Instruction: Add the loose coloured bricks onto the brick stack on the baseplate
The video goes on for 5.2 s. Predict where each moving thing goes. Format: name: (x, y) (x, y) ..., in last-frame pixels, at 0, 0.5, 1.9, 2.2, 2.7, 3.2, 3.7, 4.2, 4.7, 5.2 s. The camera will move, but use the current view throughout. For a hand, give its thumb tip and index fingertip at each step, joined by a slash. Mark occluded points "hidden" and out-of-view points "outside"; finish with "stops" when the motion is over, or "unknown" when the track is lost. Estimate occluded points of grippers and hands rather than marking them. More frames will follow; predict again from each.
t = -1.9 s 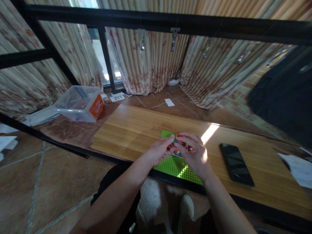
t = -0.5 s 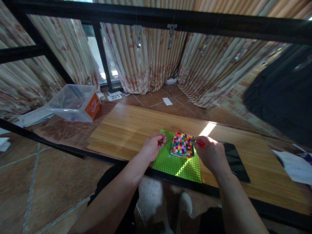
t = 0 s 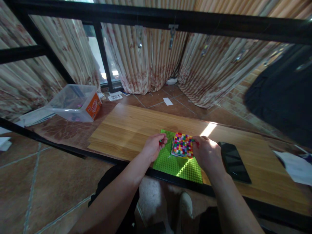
handful of small coloured bricks: (161, 141) (161, 141) (163, 144) (166, 143) (167, 146) (166, 145) (165, 144) (160, 142) stops
left hand: (164, 137)/(166, 136) (164, 137)/(166, 136) (166, 141)/(170, 136) (170, 137)/(173, 138) (172, 132)/(171, 145) (173, 135)/(171, 143) (170, 135)/(173, 140) (163, 140)/(165, 134) (166, 137)/(168, 135) (163, 133)/(168, 138)
right hand: (195, 142)/(191, 143) (195, 141)/(191, 141) (195, 136)/(194, 137) (181, 139)/(177, 136) (170, 142)/(168, 139) (173, 140)/(171, 137) (183, 136)/(182, 135) stops

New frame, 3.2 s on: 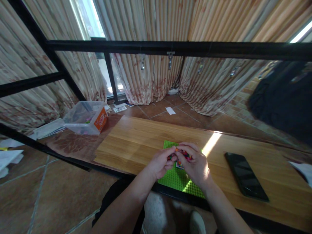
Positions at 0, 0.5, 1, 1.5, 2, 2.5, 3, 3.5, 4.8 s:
handful of small coloured bricks: (171, 158) (170, 156) (165, 154) (166, 155) (165, 156) (170, 156) (170, 157) hidden (166, 154)
left hand: (177, 147)/(176, 156) (174, 147)/(177, 152) (168, 152)/(170, 146) (170, 148)/(172, 147) (168, 145)/(173, 150) (175, 150)/(177, 147) (174, 148)/(176, 147) (168, 153)/(169, 147) (165, 142)/(173, 145)
right hand: (177, 153)/(175, 149) (188, 148)/(186, 147) (186, 148)/(186, 148) (186, 148)/(187, 147) (188, 147)/(188, 147) (175, 152)/(172, 151) (184, 148)/(181, 148) (186, 149)/(184, 148) (172, 152)/(171, 150)

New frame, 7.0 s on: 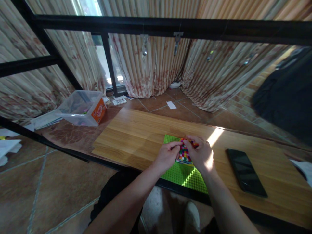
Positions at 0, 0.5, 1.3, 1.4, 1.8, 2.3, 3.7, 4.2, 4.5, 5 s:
small yellow brick: hidden hidden (166, 154) (166, 153) hidden hidden hidden hidden (166, 150) (184, 149)
left hand: (181, 146)/(185, 144) (169, 137)/(174, 142) (166, 134)/(176, 140) (167, 134)/(176, 140) (174, 141)/(178, 142) (180, 143)/(185, 146) (183, 148)/(188, 143) (177, 141)/(179, 140) (165, 132)/(175, 134) (166, 131)/(178, 134)
right hand: (185, 139)/(186, 138) (185, 140)/(184, 139) (172, 148)/(170, 146) (177, 145)/(175, 144) (187, 141)/(186, 140) (183, 142)/(183, 141) (183, 140)/(183, 139) (198, 135)/(198, 133) (190, 145)/(186, 142) (169, 155)/(164, 156)

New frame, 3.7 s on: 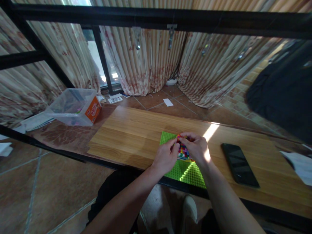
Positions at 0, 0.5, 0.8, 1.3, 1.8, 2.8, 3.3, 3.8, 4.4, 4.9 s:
small yellow brick: hidden hidden (162, 147) (180, 145) (198, 144) (197, 144) (198, 145) (198, 143) hidden hidden
left hand: (180, 144)/(184, 140) (173, 138)/(175, 137) (161, 129)/(171, 131) (162, 129)/(174, 131) (177, 137)/(175, 135) (179, 144)/(177, 139) stops
right hand: (180, 137)/(180, 136) (194, 131)/(193, 129) (186, 141)/(182, 138) (165, 152)/(160, 153) (199, 146)/(195, 143) (198, 148)/(195, 146) (199, 148)/(195, 145) (200, 145)/(197, 143) (197, 142)/(195, 140) (196, 142)/(195, 137)

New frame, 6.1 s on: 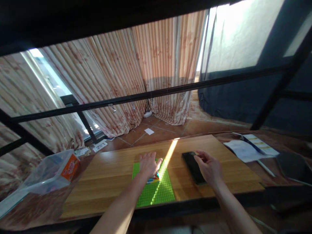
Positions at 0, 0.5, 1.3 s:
black smartphone: (193, 167) (195, 168) (177, 158)
left hand: (161, 160)/(156, 155) (161, 159)/(155, 153) (153, 165)/(153, 159)
right hand: (195, 155)/(196, 153) (194, 180)/(203, 166) (183, 169)/(186, 158)

